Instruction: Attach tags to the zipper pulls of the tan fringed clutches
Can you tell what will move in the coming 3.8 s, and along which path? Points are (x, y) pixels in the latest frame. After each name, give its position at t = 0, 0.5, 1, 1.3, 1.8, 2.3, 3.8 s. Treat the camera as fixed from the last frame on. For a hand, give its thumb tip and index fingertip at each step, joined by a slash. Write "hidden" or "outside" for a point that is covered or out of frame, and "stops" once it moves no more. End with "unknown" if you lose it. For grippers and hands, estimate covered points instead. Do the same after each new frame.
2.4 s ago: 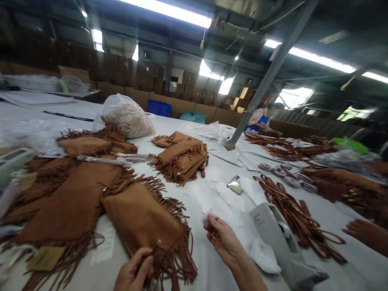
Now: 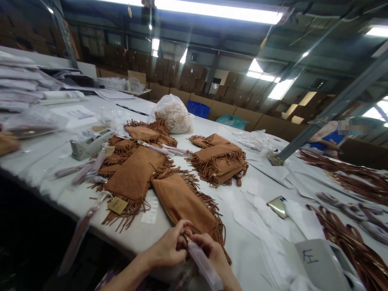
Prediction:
translucent white wrapping paper: (204, 265) (209, 241) (201, 229) (204, 229) (205, 228) (208, 229) (211, 235)
left hand: (187, 254)/(195, 229) (192, 230)/(190, 240) (193, 232)/(191, 240) (193, 230)/(194, 235) (197, 236)/(192, 243) (201, 238)/(196, 241) (202, 241)/(201, 244)
right hand: (190, 246)/(189, 240) (197, 243)/(196, 233) (200, 234)/(194, 231) (197, 231)/(195, 233) (199, 232)/(197, 237) (202, 230)/(202, 240) (214, 224)/(207, 233)

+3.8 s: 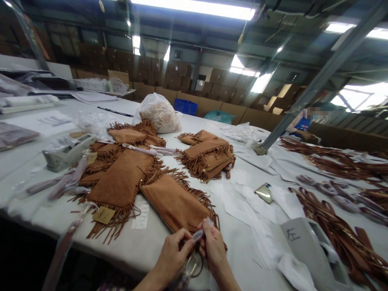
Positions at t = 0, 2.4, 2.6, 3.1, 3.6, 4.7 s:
translucent white wrapping paper: (202, 230) (194, 236) (199, 234) (200, 229) (198, 227) (195, 227)
left hand: (193, 237)/(193, 241) (192, 247)/(190, 248) (192, 242)/(190, 246) (190, 240)/(191, 244) (188, 239)/(188, 234) (189, 238)/(192, 242)
right hand: (204, 219)/(199, 229) outside (269, 289)/(266, 290) (189, 238)/(189, 247) (189, 234)/(189, 242) (195, 242)/(196, 228)

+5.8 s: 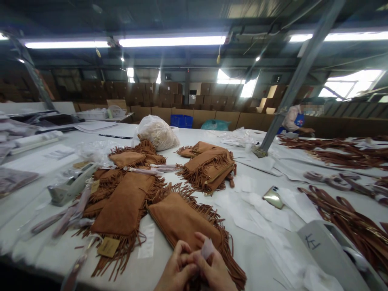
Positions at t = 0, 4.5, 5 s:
tan fringed clutch with wrist strap: (184, 222) (105, 288) (148, 262)
right hand: (196, 248)/(195, 234) (187, 290)/outside unknown

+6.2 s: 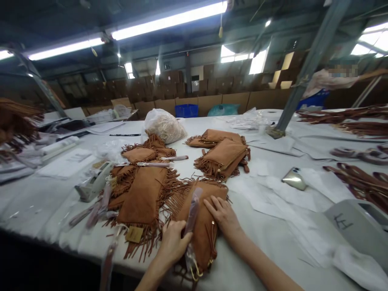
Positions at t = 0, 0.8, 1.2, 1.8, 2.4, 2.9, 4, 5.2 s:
left hand: (189, 232)/(188, 233) (192, 274)/outside outside (187, 287)/outside outside (184, 275)/(181, 290) (180, 280)/outside (176, 282)/(179, 285)
right hand: (216, 210)/(205, 202) outside outside (192, 287)/outside (191, 270)/(191, 280) (188, 269)/(195, 281) (182, 261)/(190, 287) (177, 271)/(181, 289)

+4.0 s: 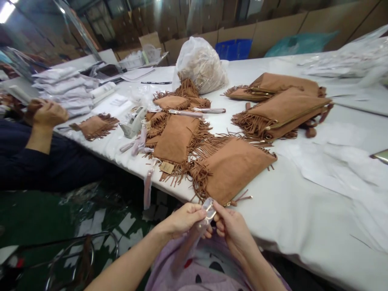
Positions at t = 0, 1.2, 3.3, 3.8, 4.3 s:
left hand: (211, 209)/(212, 220) (207, 209)/(207, 212) unknown
right hand: (214, 198)/(218, 216) (208, 203)/(209, 215) unknown

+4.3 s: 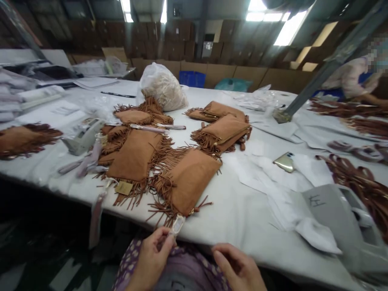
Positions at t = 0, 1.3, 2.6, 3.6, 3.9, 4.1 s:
left hand: (177, 233)/(177, 238) (174, 235)/(174, 230) (181, 233)/(174, 232) (153, 216)/(152, 214) (153, 215)/(154, 213) (153, 219)/(156, 213)

